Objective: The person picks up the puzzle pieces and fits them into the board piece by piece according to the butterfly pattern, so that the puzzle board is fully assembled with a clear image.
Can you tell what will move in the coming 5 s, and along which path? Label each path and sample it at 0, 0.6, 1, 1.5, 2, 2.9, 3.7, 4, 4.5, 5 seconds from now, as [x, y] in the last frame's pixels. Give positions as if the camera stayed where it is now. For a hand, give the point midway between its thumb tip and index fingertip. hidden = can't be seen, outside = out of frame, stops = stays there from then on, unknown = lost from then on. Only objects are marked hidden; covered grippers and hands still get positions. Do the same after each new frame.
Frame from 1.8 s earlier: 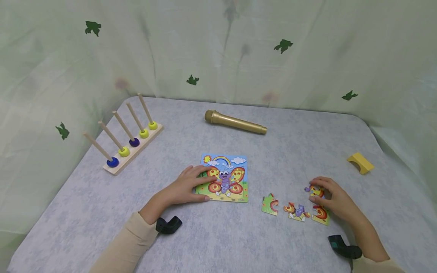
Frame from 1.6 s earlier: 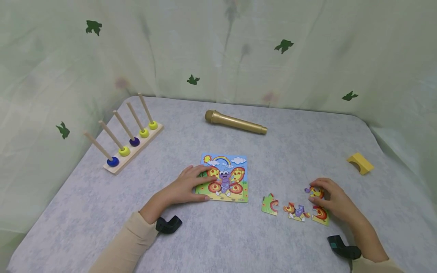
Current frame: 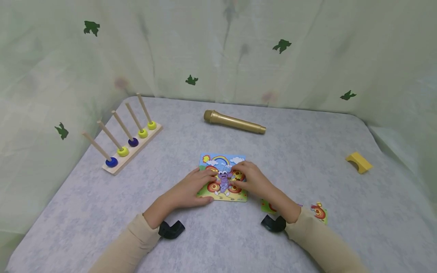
left hand: [209, 189] [217, 185] [217, 185] [217, 185] [217, 185] [194, 186] unknown
right hand: [224, 176] [223, 176] [227, 175] [228, 176] [228, 178] [228, 177] [260, 184] [264, 195] [264, 199] [261, 200]

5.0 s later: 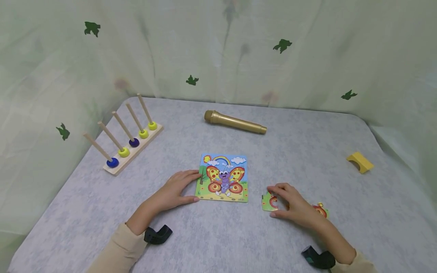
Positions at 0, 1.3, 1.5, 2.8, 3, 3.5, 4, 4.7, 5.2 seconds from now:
green corner puzzle piece with red arc: [270, 202] [230, 191] [213, 188] [207, 188] stops
right hand: [262, 201] [224, 190] [212, 187] [203, 185] [203, 185] [203, 185] [203, 185] [206, 182] [250, 177]

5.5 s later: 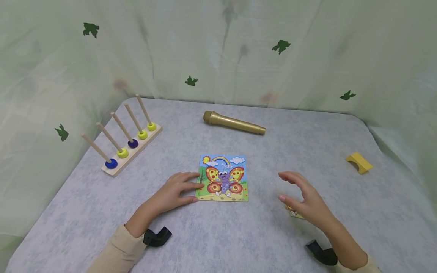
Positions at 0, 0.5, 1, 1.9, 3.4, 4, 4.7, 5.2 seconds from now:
purple butterfly body puzzle piece: [295, 212] [295, 212] [295, 212] [298, 210] [221, 188] stops
right hand: [272, 185] [288, 195] [288, 204] [285, 209] [210, 190] [210, 190] [215, 188] [246, 181]

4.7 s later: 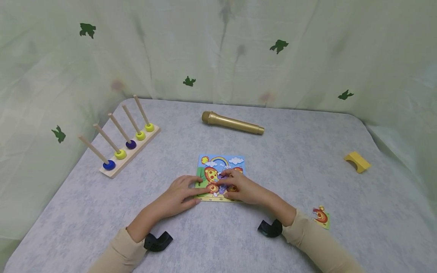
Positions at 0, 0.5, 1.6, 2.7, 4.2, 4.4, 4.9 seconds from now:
red and yellow wing corner puzzle piece: [322, 218] [322, 218] [322, 218] [320, 218] [237, 189] stops
left hand: [199, 195] [199, 195] [199, 195] [199, 195] [199, 195] [202, 196] [214, 200]
right hand: [214, 189] [245, 182] [314, 203] [306, 216] [227, 190] stops

